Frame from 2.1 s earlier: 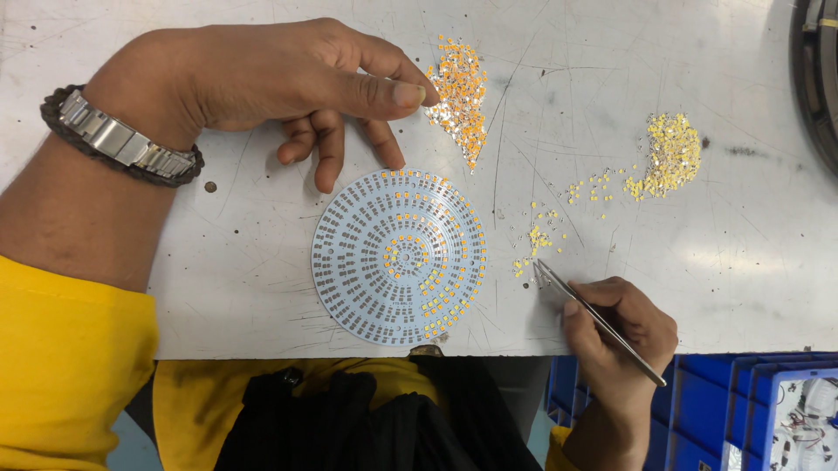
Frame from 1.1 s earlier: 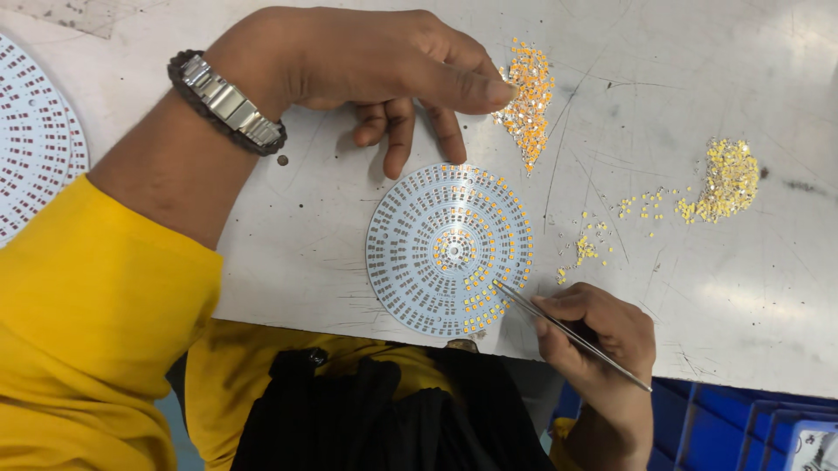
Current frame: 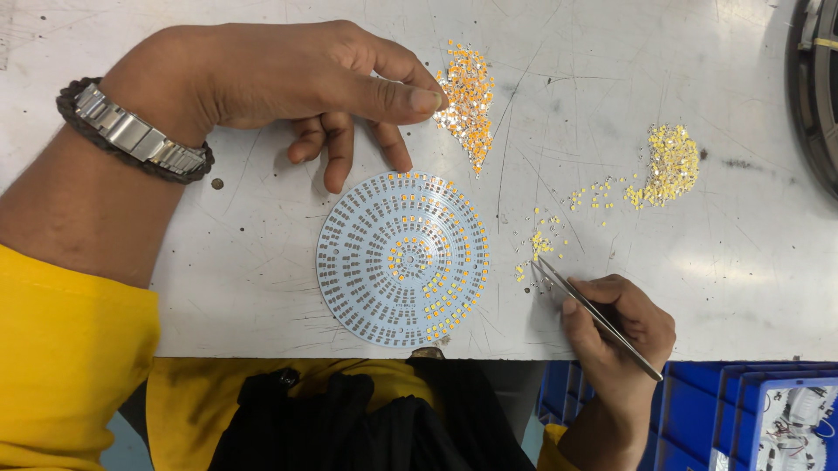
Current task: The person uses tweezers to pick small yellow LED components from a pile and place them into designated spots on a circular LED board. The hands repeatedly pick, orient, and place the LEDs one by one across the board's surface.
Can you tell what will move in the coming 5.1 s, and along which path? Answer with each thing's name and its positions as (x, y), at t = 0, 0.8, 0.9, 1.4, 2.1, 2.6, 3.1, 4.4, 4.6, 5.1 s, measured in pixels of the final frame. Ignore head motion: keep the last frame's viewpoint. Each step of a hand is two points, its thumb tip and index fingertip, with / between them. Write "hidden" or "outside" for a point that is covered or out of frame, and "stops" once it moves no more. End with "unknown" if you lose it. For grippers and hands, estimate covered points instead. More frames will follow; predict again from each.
metal tweezers: (600, 319) (547, 354) (550, 358) (560, 344) (546, 361) (583, 368) (582, 342) (595, 336) (596, 334) (563, 354)
small yellow LED: (536, 259) (472, 300) (475, 302) (479, 296) (473, 304) hidden hidden hidden hidden hidden
small yellow LED: hidden hidden hidden hidden hidden hidden hidden (521, 276) (524, 274) (481, 305)
left hand: (424, 114)/(431, 104) (433, 106)/(425, 106) (434, 105)/(425, 102) (437, 105)/(419, 104) (437, 108)/(423, 101) (428, 106)/(426, 110) (431, 131)/(441, 118) stops
right hand: (569, 297)/(579, 287) (517, 332)/(528, 326) (513, 334)/(527, 328) (522, 328)/(532, 321) (508, 336)/(525, 331) (533, 329)/(545, 328) (549, 318)/(560, 313) (562, 311)/(572, 307) (562, 310)/(570, 305) (528, 336)/(540, 327)

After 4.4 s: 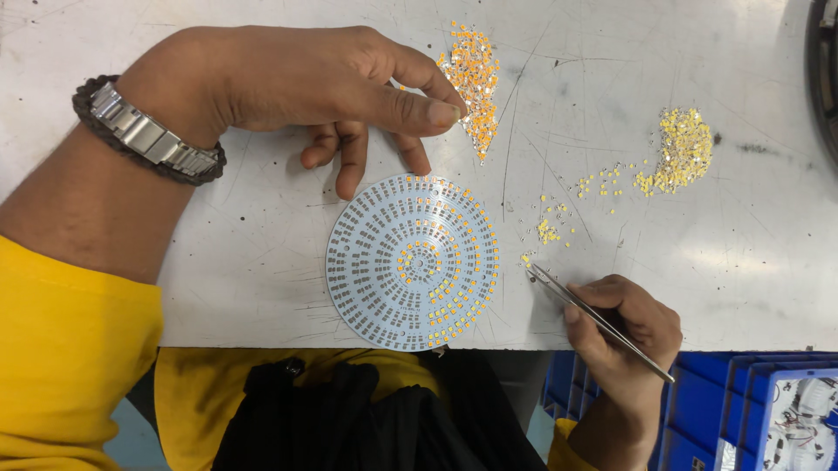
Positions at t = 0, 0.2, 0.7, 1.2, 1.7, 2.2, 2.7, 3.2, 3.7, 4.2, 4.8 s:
metal tweezers: (602, 324) (604, 322) (570, 342) (562, 342) (596, 315) (597, 316) (549, 332) (595, 315) (591, 322) (588, 319) (576, 325)
small yellow LED: (529, 266) (532, 264) (489, 295) hidden hidden hidden hidden hidden hidden hidden hidden
small yellow LED: hidden hidden hidden hidden (524, 259) (521, 261) (469, 286) hidden hidden hidden hidden
small yellow LED: hidden hidden hidden hidden hidden hidden hidden (523, 256) (512, 268) (513, 265) (496, 276)
right hand: (570, 301)/(580, 296) (570, 299)/(578, 294) (536, 324)/(548, 316) (530, 325)/(544, 319) (564, 298)/(573, 289) (556, 298)/(565, 290) (509, 322)/(522, 310) (563, 294)/(570, 288) (555, 302)/(564, 295) (552, 301)/(564, 293) (536, 306)/(544, 296)

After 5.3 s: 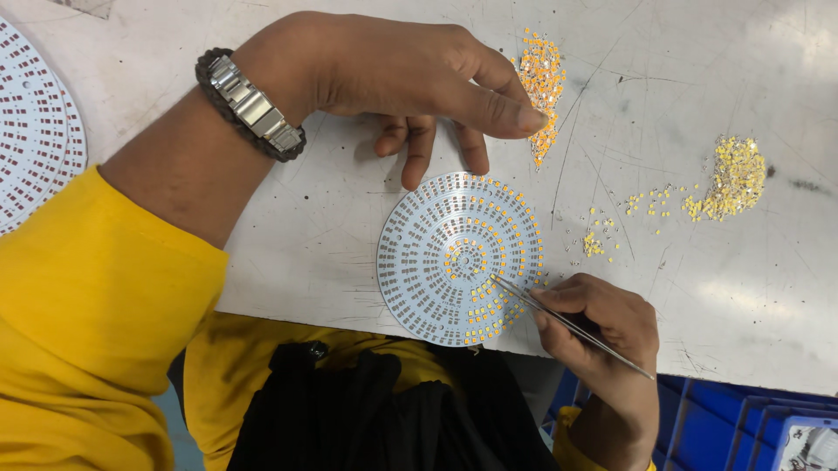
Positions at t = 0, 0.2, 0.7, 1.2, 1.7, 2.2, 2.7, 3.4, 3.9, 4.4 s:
metal tweezers: (574, 327) (577, 330) (670, 339) (663, 332) (657, 332) (601, 328) (595, 329) (630, 348) (614, 343) (605, 348)
small yellow LED: hidden hidden (598, 264) (598, 264) (595, 263) (513, 283) (509, 283) hidden hidden hidden
small yellow LED: hidden hidden hidden hidden hidden hidden hidden (538, 286) (537, 286) (521, 296)
left hand: (528, 127)/(515, 119) (528, 129)/(513, 122) (505, 130)/(503, 122) (504, 132)/(505, 123) (507, 134)/(502, 122) (530, 129)/(514, 125) (529, 131)/(510, 118) (516, 130)/(508, 121) (513, 132)/(505, 118) (521, 132)/(503, 124)
right hand: (535, 311)/(543, 301) (547, 316)/(554, 302) (642, 308)/(647, 304) (635, 304)/(644, 295) (629, 304)/(637, 295) (561, 315)/(569, 302) (556, 315)/(563, 302) (595, 324)/(603, 317) (576, 327)/(588, 315) (568, 329)/(580, 319)

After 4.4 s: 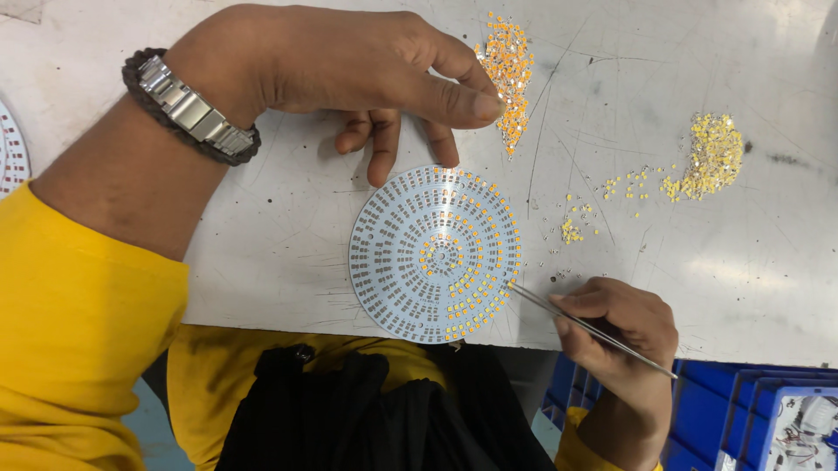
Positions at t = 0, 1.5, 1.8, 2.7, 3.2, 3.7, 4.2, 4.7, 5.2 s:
metal tweezers: (592, 331) (516, 316) (638, 321) (579, 330) (580, 325) (581, 328) (502, 335) (494, 337) (574, 338)
circular LED board: (435, 255) (400, 200) (410, 227) stops
small yellow LED: hidden hidden hidden (520, 255) (520, 255) (524, 250) (444, 255) (442, 258) hidden
left hand: (488, 117)/(475, 110) outside/(433, 10) (445, 41)/(448, 58) (455, 55)/(439, 73) (457, 59)/(438, 74) (460, 48)/(447, 74) (475, 55)/(449, 61) (473, 51)/(454, 65) (457, 57)/(439, 72)
right hand: (554, 315)/(566, 304) (550, 333)/(528, 318) (622, 290)/(622, 283) (552, 300)/(560, 295) (554, 294)/(565, 287) (553, 294)/(562, 290) (472, 298)/(488, 296) (472, 304)/(487, 303) (552, 305)/(561, 303)

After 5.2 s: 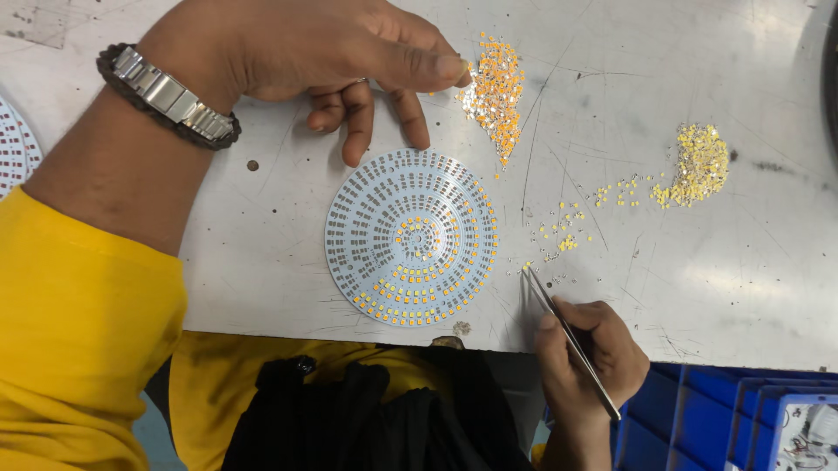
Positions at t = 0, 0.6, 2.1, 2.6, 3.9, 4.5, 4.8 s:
metal tweezers: (574, 344) (574, 342) (572, 334) (559, 347) (591, 306) (544, 318) (523, 315)
small yellow LED: (526, 266) (528, 263) (526, 260) (504, 272) hidden hidden hidden
left hand: (452, 77)/(436, 90) (455, 77)/(440, 87) (452, 82)/(436, 87) (459, 73)/(443, 90) (453, 83)/(443, 102) (465, 80)/(455, 82) (467, 80)/(456, 81)
right hand: (551, 311)/(560, 309) (552, 307)/(561, 307) (551, 303)/(560, 300) (528, 309)/(537, 308) (566, 279)/(575, 272) (515, 297)/(520, 286) (486, 295)/(495, 283)

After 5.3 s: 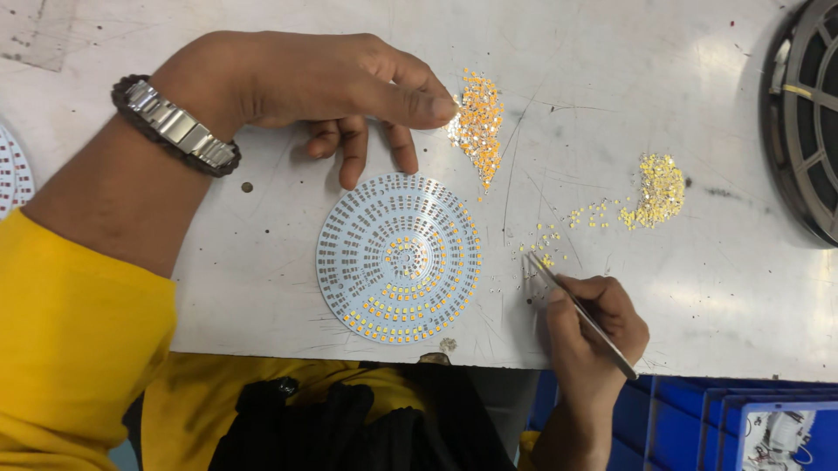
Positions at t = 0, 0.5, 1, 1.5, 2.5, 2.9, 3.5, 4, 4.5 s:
metal tweezers: (583, 317) (560, 324) (519, 313) (582, 311) (528, 368) (498, 369) (586, 350) (601, 327) (601, 326)
left hand: (445, 118)/(437, 115) (452, 114)/(441, 114) (458, 116)/(443, 117) (447, 117)/(439, 115) (455, 117)/(442, 113) (459, 120)/(439, 113) (431, 117)/(419, 122) (435, 120)/(428, 119) (435, 123)/(431, 119)
right hand: (558, 287)/(561, 284) (529, 300)/(532, 292) (485, 303)/(491, 289) (564, 285)/(567, 281) (502, 333)/(510, 332) (468, 333)/(485, 339) (568, 319)/(572, 320) (585, 301)/(589, 296) (584, 298)/(591, 295)

